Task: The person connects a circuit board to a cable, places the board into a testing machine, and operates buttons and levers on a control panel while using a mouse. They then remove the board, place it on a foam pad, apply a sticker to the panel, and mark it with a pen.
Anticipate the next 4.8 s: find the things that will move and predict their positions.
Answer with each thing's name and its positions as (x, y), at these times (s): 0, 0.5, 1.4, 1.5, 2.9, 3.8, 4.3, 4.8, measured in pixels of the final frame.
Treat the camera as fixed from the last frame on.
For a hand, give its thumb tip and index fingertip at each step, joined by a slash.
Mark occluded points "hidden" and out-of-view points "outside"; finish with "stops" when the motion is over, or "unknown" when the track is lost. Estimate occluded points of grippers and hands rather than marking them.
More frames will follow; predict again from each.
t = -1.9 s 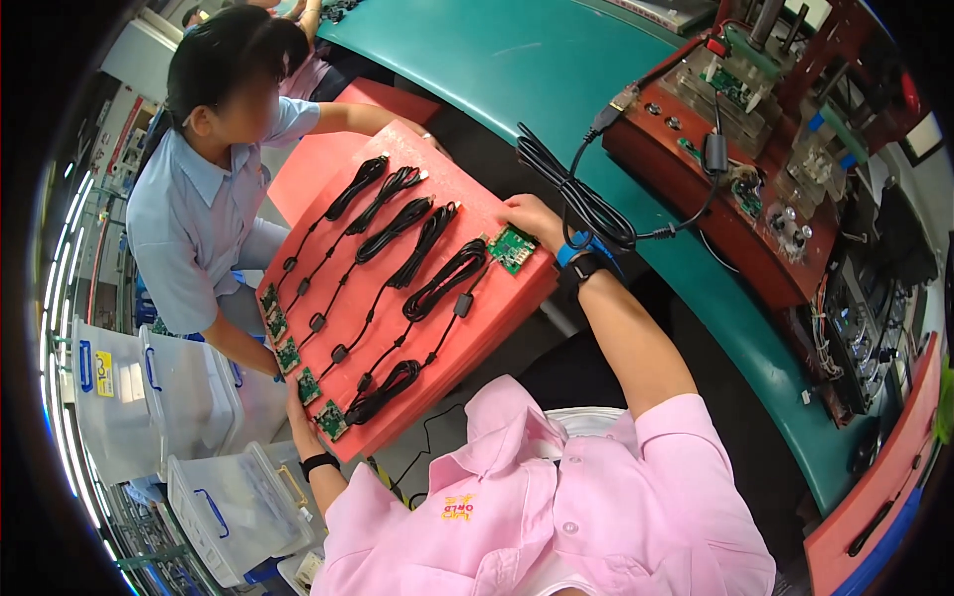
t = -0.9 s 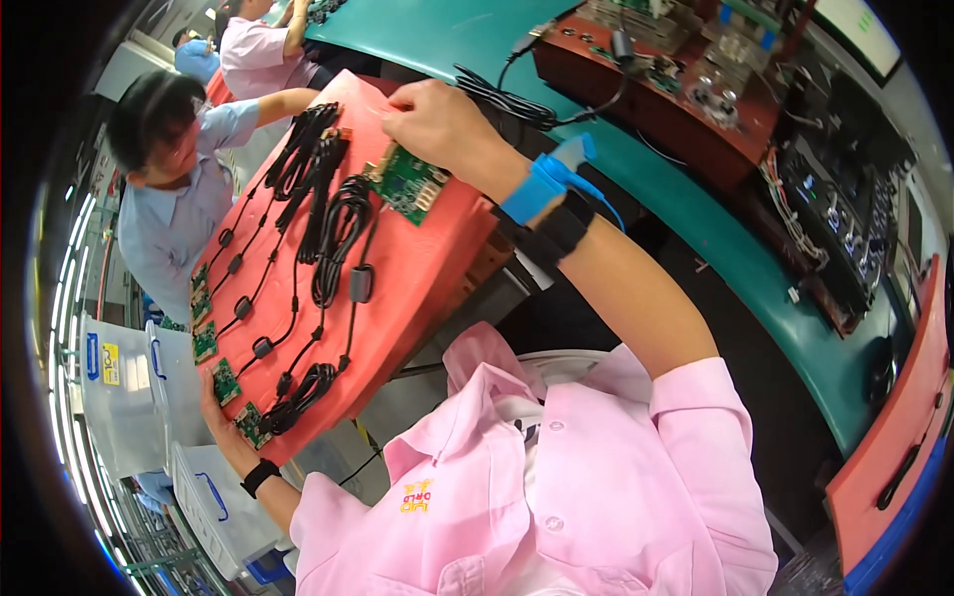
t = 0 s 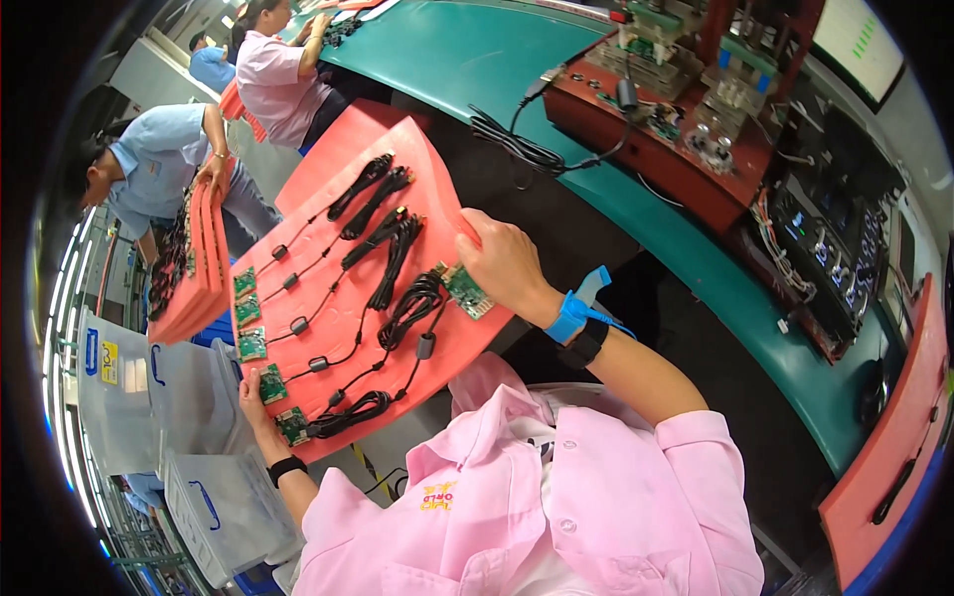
pink foam pad with cabled circuit boards: (365, 291) (368, 303) (376, 319) (374, 320) (369, 308) stops
left hand: (254, 368)/(258, 372) (284, 378)/(288, 385) (288, 396)/(294, 407) (287, 396)/(291, 407) (615, 137)/(596, 78) (622, 139)/(596, 72) stops
right hand: (464, 237)/(468, 219) (447, 250)/(452, 234) (493, 284)/(496, 285) (496, 286)/(499, 287) (584, 355)/(582, 344) (587, 354)/(584, 343) unknown

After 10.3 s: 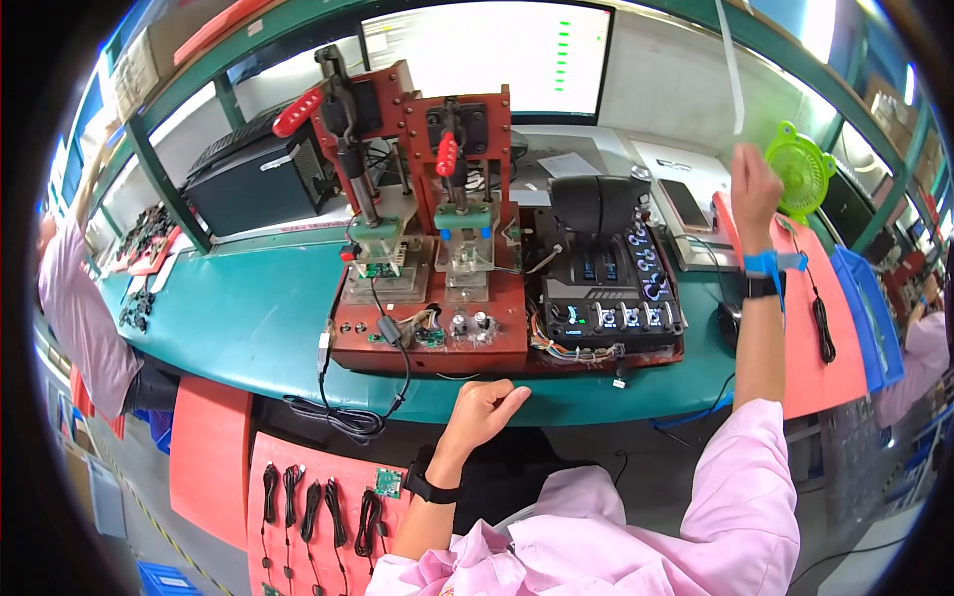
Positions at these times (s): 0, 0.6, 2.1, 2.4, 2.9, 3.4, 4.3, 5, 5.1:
white sticker strip: (741, 152) (616, 372) (576, 288) (576, 286) (582, 288) stops
black marker pen: hidden hidden hidden hidden hidden hidden hidden (759, 371) (666, 319)
left hand: (525, 390)/(501, 408) (558, 372)/(562, 372) (560, 283)/(543, 284) (560, 284)/(542, 280) (579, 293)/(586, 265) (567, 320)/(571, 305) (574, 420)/(556, 425) (578, 392)/(558, 401) (565, 388)/(544, 397)
right hand: (728, 166)/(729, 171) (630, 354)/(628, 326) (606, 286)/(611, 286) (604, 283)/(611, 283) (603, 278)/(606, 270) (717, 269)/(717, 264) (717, 225)/(719, 222) (700, 326)/(689, 333) (615, 291)/(609, 294)

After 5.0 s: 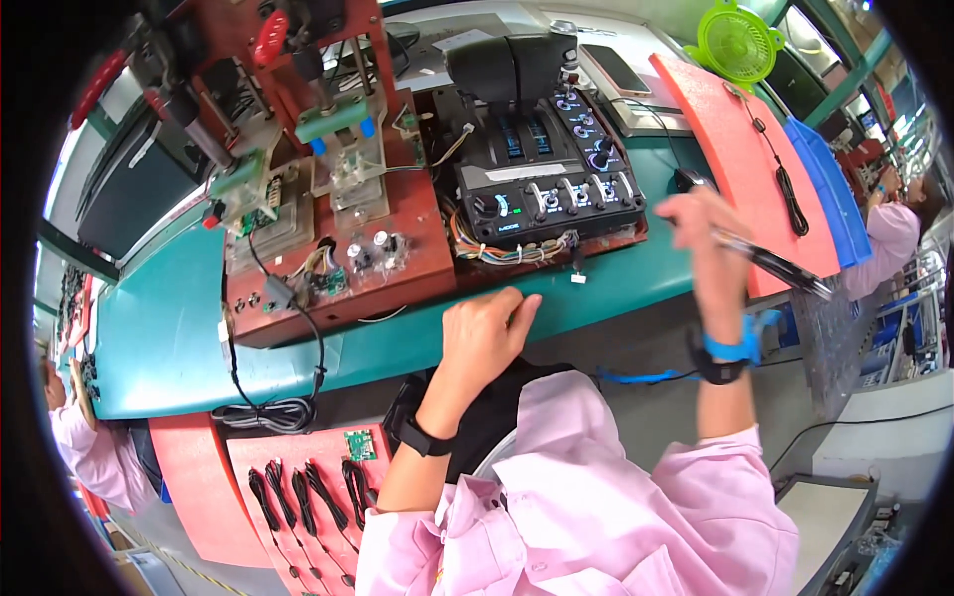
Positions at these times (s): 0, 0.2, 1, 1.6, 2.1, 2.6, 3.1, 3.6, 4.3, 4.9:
black marker pen: (763, 259) (633, 200) (589, 154) (559, 129) (551, 129) (553, 130) (555, 132) (550, 128) (578, 126) (657, 176)
left hand: (534, 302)/(511, 316) (517, 300)/(494, 316) (519, 305)/(496, 321) (514, 308)/(496, 325) (516, 311)/(497, 328) (515, 310)/(497, 326) (515, 311)/(497, 325) (515, 311)/(498, 326) (513, 307)/(495, 324) (495, 301)/(476, 321)
right hand: (681, 202)/(665, 212) (559, 168)/(551, 173) (528, 142)/(531, 159) (501, 144)/(524, 161) (500, 145)/(526, 164) (502, 146)/(528, 164) (503, 146)/(529, 163) (506, 144)/(531, 162) (513, 139)/(529, 153) (669, 196)/(681, 198)

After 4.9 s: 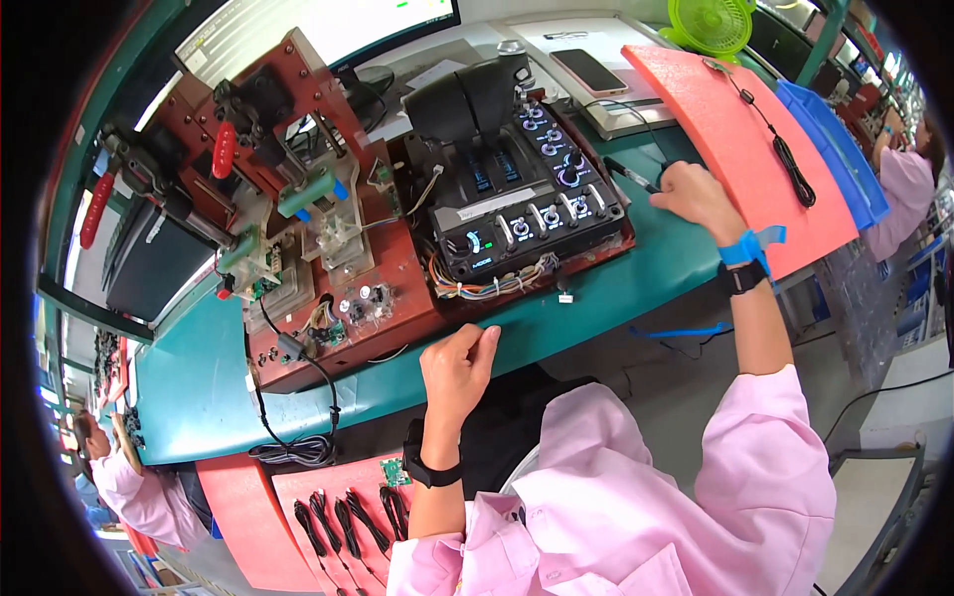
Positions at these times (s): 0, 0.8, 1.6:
black marker pen: (635, 177) (617, 165) (617, 165)
left hand: (491, 328)/(478, 349) (472, 368)/(463, 377) (267, 375)/(264, 345)
right hand: (657, 193)/(671, 192) (751, 208)/(760, 207) (283, 364)/(274, 342)

